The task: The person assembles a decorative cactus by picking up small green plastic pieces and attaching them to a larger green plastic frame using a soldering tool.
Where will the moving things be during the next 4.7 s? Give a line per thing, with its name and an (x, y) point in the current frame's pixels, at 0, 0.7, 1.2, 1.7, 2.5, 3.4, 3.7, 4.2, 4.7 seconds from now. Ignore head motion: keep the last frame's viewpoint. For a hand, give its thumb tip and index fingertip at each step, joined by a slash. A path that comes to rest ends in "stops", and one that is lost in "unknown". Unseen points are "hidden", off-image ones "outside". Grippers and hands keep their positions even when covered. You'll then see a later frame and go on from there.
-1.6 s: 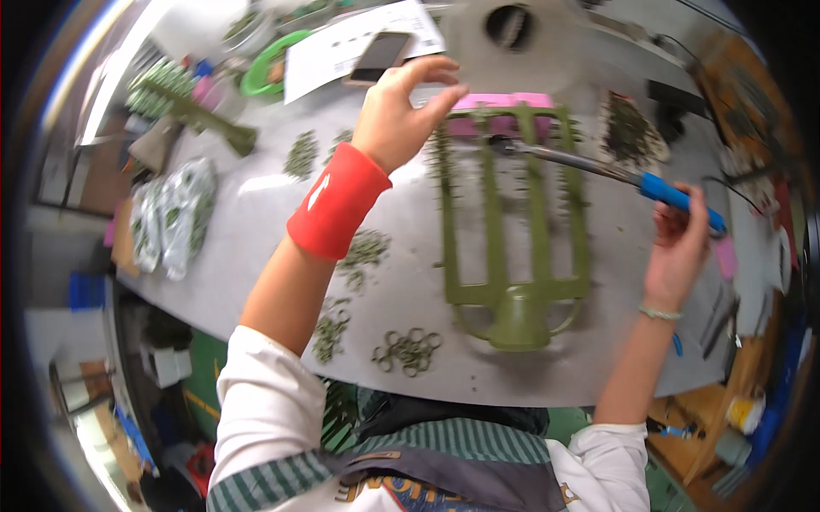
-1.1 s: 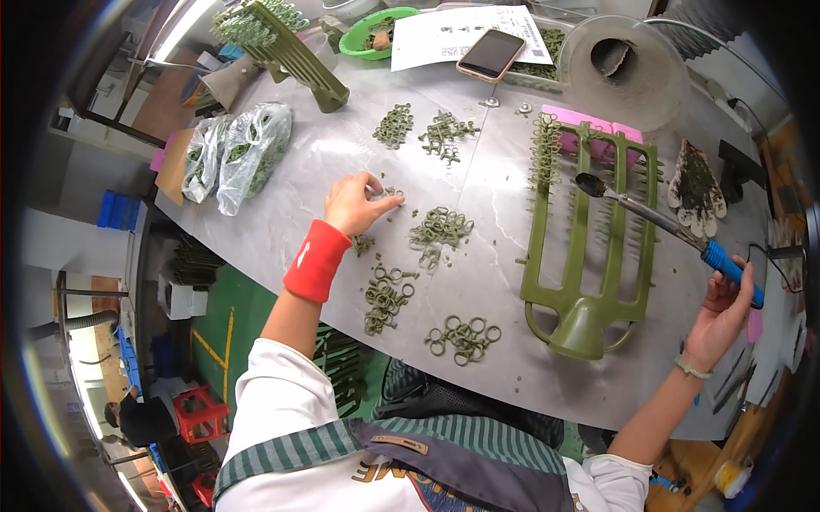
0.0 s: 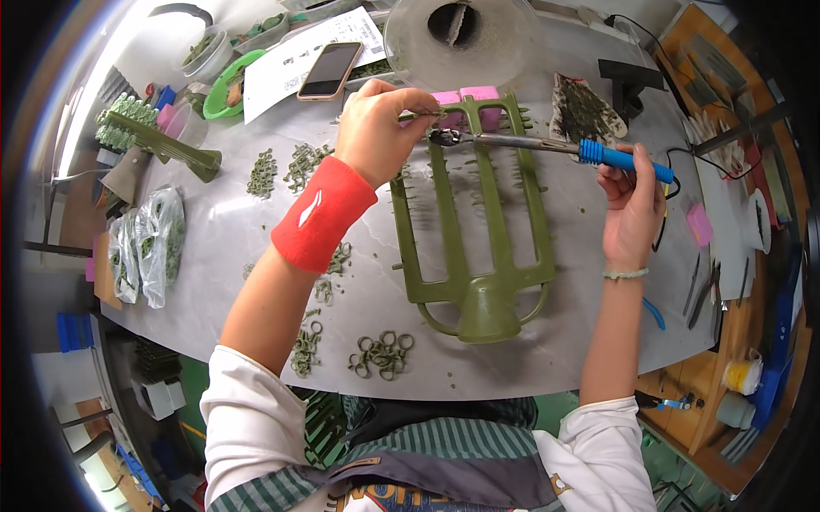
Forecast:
blue-handled soldering iron: (553, 147) (561, 153) (565, 171) (570, 176) (550, 153) (566, 176) (566, 176) (569, 180) (570, 173)
small green ring piece: hidden hidden (258, 288) (273, 260) (436, 127) hidden hidden hidden hidden
small green ring piece: hidden hidden hidden hidden hidden hidden (258, 276) (260, 273) (418, 142)
left hand: (428, 123)/(432, 107) (418, 114)/(420, 95) (266, 302)/(258, 284) (270, 268)/(267, 257) (430, 130)/(431, 118) (250, 265)/(239, 257) (266, 289)/(253, 273) (262, 282)/(256, 268) (420, 152)/(423, 138)
right hand: (642, 152)/(622, 149) (659, 163)/(640, 156) (670, 181)/(652, 171) (675, 188)/(654, 180) (640, 159)/(619, 156) (670, 185)/(650, 177) (672, 184)/(653, 176) (673, 190)/(654, 183) (666, 181)/(645, 176)

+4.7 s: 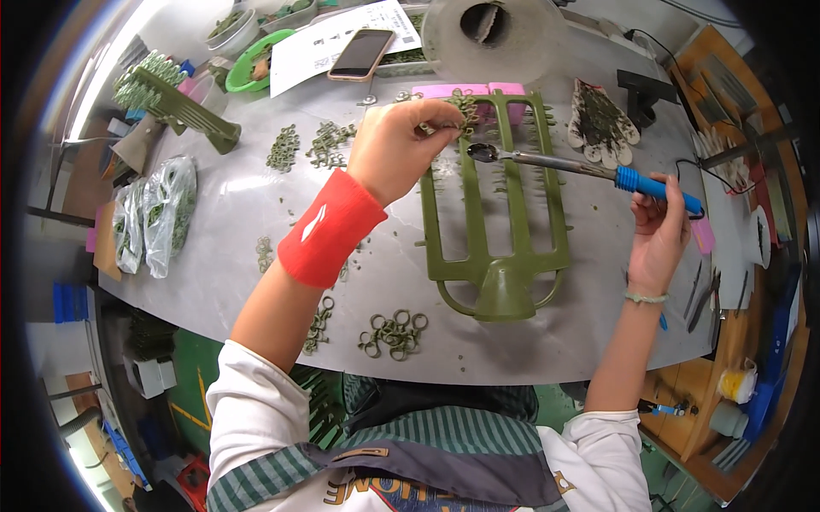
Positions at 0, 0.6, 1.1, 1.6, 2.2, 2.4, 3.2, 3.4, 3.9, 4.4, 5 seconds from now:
blue-handled soldering iron: (587, 169) (571, 157) (589, 174) (580, 179) (590, 182) (589, 178) (578, 167) (582, 173) (583, 184) (585, 189) (593, 192)
small green ring piece: (448, 125) (467, 127) hidden hidden hidden hidden hidden hidden hidden hidden hidden
small green ring piece: hidden hidden hidden (272, 260) (397, 170) (451, 140) (469, 136) (463, 140) hidden hidden hidden
small green ring piece: hidden hidden hidden hidden hidden hidden hidden hidden (240, 272) (240, 272) (257, 276)
left hand: (450, 135)/(454, 122) (462, 131)/(466, 117) (378, 114)/(373, 102) (274, 267)/(260, 255) (385, 181)/(391, 167) (444, 150)/(447, 135) (468, 143)/(474, 128) (465, 143)/(471, 130) (261, 219)/(245, 216) (277, 244)/(267, 237) (297, 248)/(292, 233)
right hand: (675, 182)/(656, 177) (654, 169)/(636, 165) (679, 189)/(661, 182) (679, 190)/(660, 183) (682, 191)/(662, 188) (677, 189)/(657, 186) (659, 179)/(641, 175) (667, 182)/(650, 177) (680, 196)/(662, 188) (683, 199)/(664, 192) (689, 206)/(671, 197)

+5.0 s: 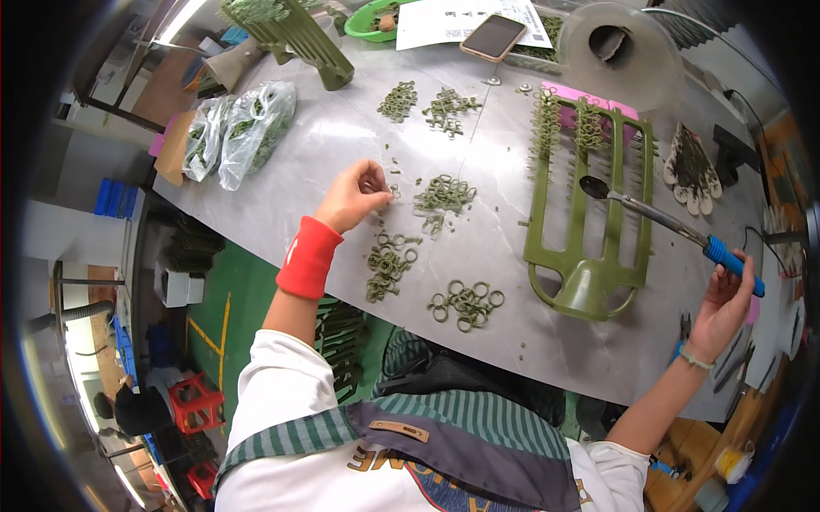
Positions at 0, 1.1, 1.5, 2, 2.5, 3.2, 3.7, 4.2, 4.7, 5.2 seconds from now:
blue-handled soldering iron: (676, 227) (668, 206) (676, 224) (682, 243) (679, 240) (688, 259) (684, 268) (676, 270) stops
small green ring piece: (388, 193) (636, 160) (613, 148) hidden hidden hidden hidden hidden hidden hidden
pile of small green rings: (445, 196) (445, 196) (445, 196) (445, 196) (445, 196) (445, 196) (445, 196) (446, 193) (407, 189) (393, 183)
left hand: (391, 196)/(389, 180) (583, 152)/(591, 142) (584, 157)/(592, 142) (304, 434)/(369, 409) (255, 503)/(285, 479) (234, 459)/(265, 474) (394, 263)/(392, 249) (438, 229)/(441, 207) (439, 200)/(438, 180) (409, 96)/(393, 81)
right hand: (751, 264)/(738, 252) (732, 236)/(719, 228) (747, 257)/(733, 247) (755, 285)/(744, 270) (754, 284)/(743, 270) (760, 310)/(751, 294) (759, 322)/(749, 309) (753, 317)/(741, 306) stops

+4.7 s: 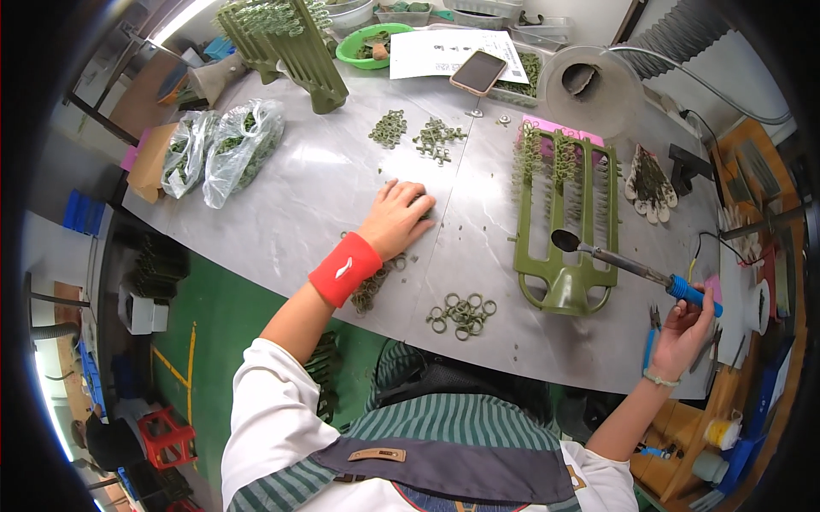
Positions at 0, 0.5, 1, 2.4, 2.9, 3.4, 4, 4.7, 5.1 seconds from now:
blue-handled soldering iron: (639, 269) (640, 271) (641, 268) (647, 269) (664, 209) (653, 196) (658, 216) (661, 246) (662, 277)
small green ring piece: hidden hidden (429, 131) (482, 141) (595, 139) (592, 144) (601, 149) (582, 147) hidden
left hand: (431, 222)/(431, 204) (399, 124)/(384, 109) (431, 137)/(423, 125) (472, 148)/(479, 129) (589, 146)/(594, 136) (589, 148)/(594, 141) (591, 153)/(596, 145) (571, 131)/(578, 117) (434, 158)/(435, 145)
right hand: (714, 293)/(701, 287) (714, 294)/(702, 290) (713, 292)/(702, 287) (714, 295)/(703, 290) (718, 238)/(706, 233) (702, 220)/(691, 217) (714, 247)/(705, 240) (719, 273)/(708, 268) (716, 307)/(708, 300)

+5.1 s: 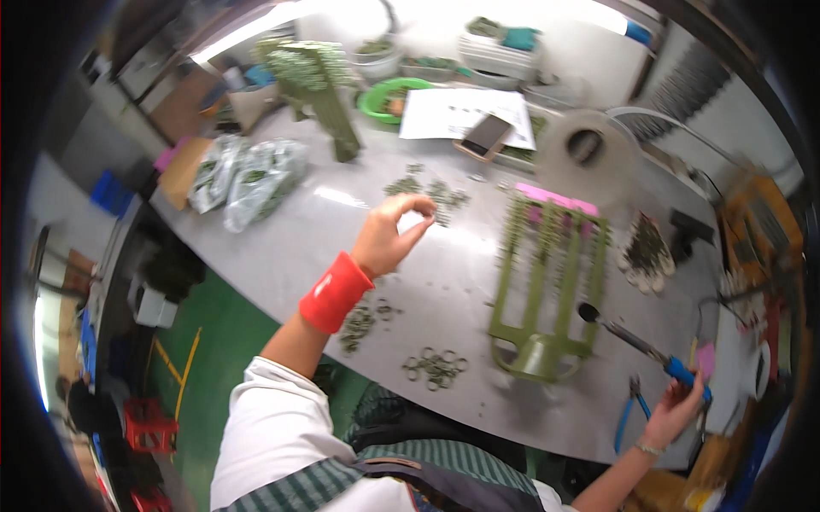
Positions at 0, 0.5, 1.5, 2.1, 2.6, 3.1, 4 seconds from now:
blue-handled soldering iron: (647, 348) (652, 354) (659, 371) (638, 370) (638, 366) (638, 373) (633, 377)
left hand: (429, 220)/(431, 208) (300, 277)/(298, 271) (306, 278)/(303, 273) (334, 244)/(333, 230) (371, 224)/(366, 218) (335, 224)/(337, 226) (331, 224)/(335, 228)
right hand: (701, 379)/(693, 372) (683, 394)/(696, 385) (706, 411)/(699, 402) (693, 405)/(685, 401) (690, 409)/(683, 401) (690, 408)/(681, 402) (685, 412)/(676, 404)

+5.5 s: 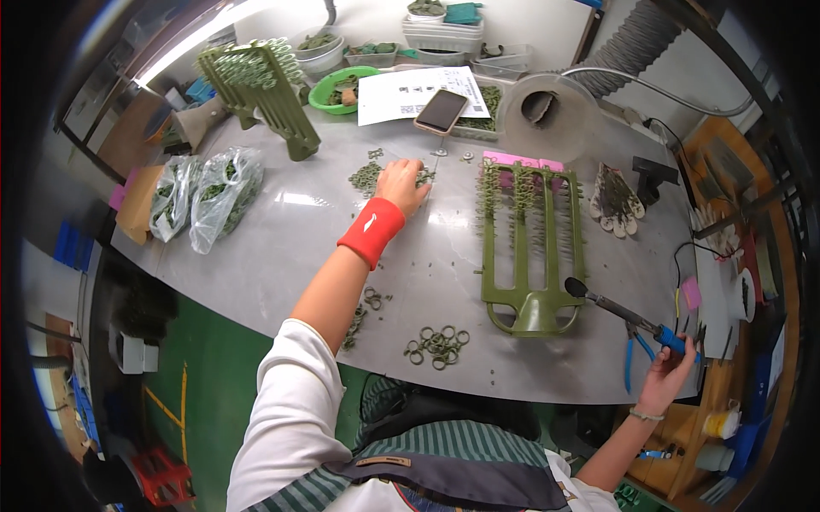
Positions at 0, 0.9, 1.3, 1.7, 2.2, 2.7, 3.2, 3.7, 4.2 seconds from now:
blue-handled soldering iron: (635, 319) (627, 247) (619, 223) (616, 219) (618, 224) (619, 244) (625, 242) (621, 231) (615, 224)
small green ring piece: (424, 177) (528, 183) (546, 174) (545, 178) (542, 181) (544, 180) (544, 180) hidden hidden
small green ring piece: hidden hidden hidden hidden hidden (422, 167) (469, 157) (558, 184) (551, 188)
left hand: (425, 183)/(421, 169) (525, 189)/(533, 177) (547, 178)/(555, 167) (547, 181)/(558, 170) (544, 183)/(553, 173) (426, 172)/(427, 160) (468, 149)/(471, 141) (551, 189)/(559, 177) (546, 192)/(557, 181)
right hand: (693, 339)/(684, 337) (686, 264)/(674, 261) (672, 239)/(661, 237) (666, 233)/(654, 232) (672, 236)/(659, 235) (685, 254)/(673, 252) (686, 254)/(674, 253) (675, 243)/(663, 241) (667, 236)/(655, 235)

